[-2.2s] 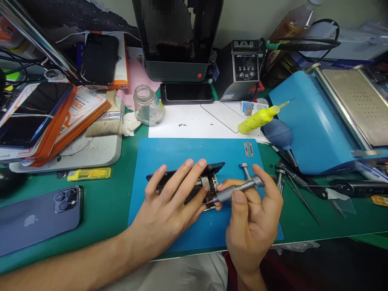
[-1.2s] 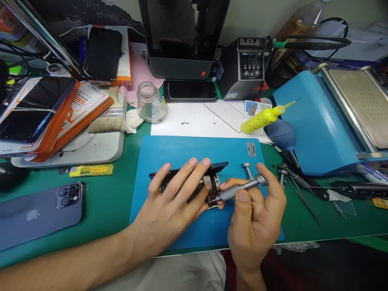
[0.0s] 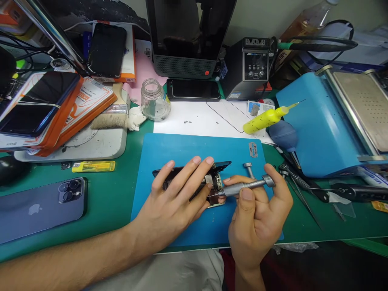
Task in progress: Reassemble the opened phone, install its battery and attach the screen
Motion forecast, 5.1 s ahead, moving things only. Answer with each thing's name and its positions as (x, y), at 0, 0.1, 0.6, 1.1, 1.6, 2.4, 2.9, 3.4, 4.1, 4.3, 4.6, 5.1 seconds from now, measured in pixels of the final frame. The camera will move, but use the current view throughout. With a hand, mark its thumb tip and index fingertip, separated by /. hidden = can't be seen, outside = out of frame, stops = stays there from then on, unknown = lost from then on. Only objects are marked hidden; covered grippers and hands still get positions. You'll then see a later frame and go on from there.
silver precision screwdriver: (241, 188) (241, 188) (241, 188) (245, 188) (232, 176) (225, 170) (223, 171) (223, 171) (238, 185) stops
right hand: (243, 187)/(263, 165) (244, 187)/(264, 165) (244, 187)/(263, 165) (247, 187)/(269, 164) (223, 175)/(250, 156) (215, 172)/(236, 151) (215, 172)/(235, 151) (215, 173)/(234, 152) (235, 185)/(258, 161) stops

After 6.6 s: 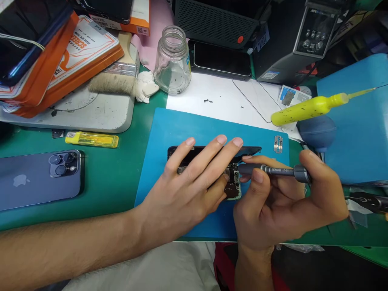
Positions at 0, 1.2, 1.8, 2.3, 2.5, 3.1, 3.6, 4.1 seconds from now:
opened smartphone with black screen: (209, 173) (208, 173) (208, 173) (207, 176) (213, 180) (218, 186) (215, 193) (208, 191)
silver precision screwdriver: (268, 171) hidden (255, 168) (289, 178) (338, 197) (313, 172) (291, 183) (291, 183)
left hand: (225, 187)/(230, 169) (223, 186)/(231, 168) (219, 186)/(226, 173) (216, 189)/(230, 180) (206, 181)/(245, 175) (200, 150)/(205, 141) (190, 199)/(200, 185) (179, 196)/(199, 181)

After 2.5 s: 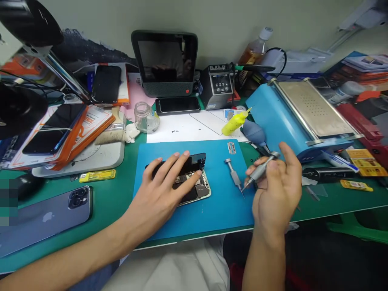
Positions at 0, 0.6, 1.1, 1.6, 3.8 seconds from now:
opened smartphone with black screen: (180, 181) (181, 183) (182, 190) (182, 192) (200, 285)
silver precision screwdriver: (259, 171) (251, 160) (243, 172) stops
left hand: (177, 184)/(198, 172) (162, 162)/(169, 157) (165, 197)/(172, 187) (164, 204)/(175, 186) outside/(186, 290)
right hand: (267, 159)/(277, 141) (250, 161)/(250, 149) (259, 165)/(263, 149) (219, 205)/(212, 192) outside/(200, 270)

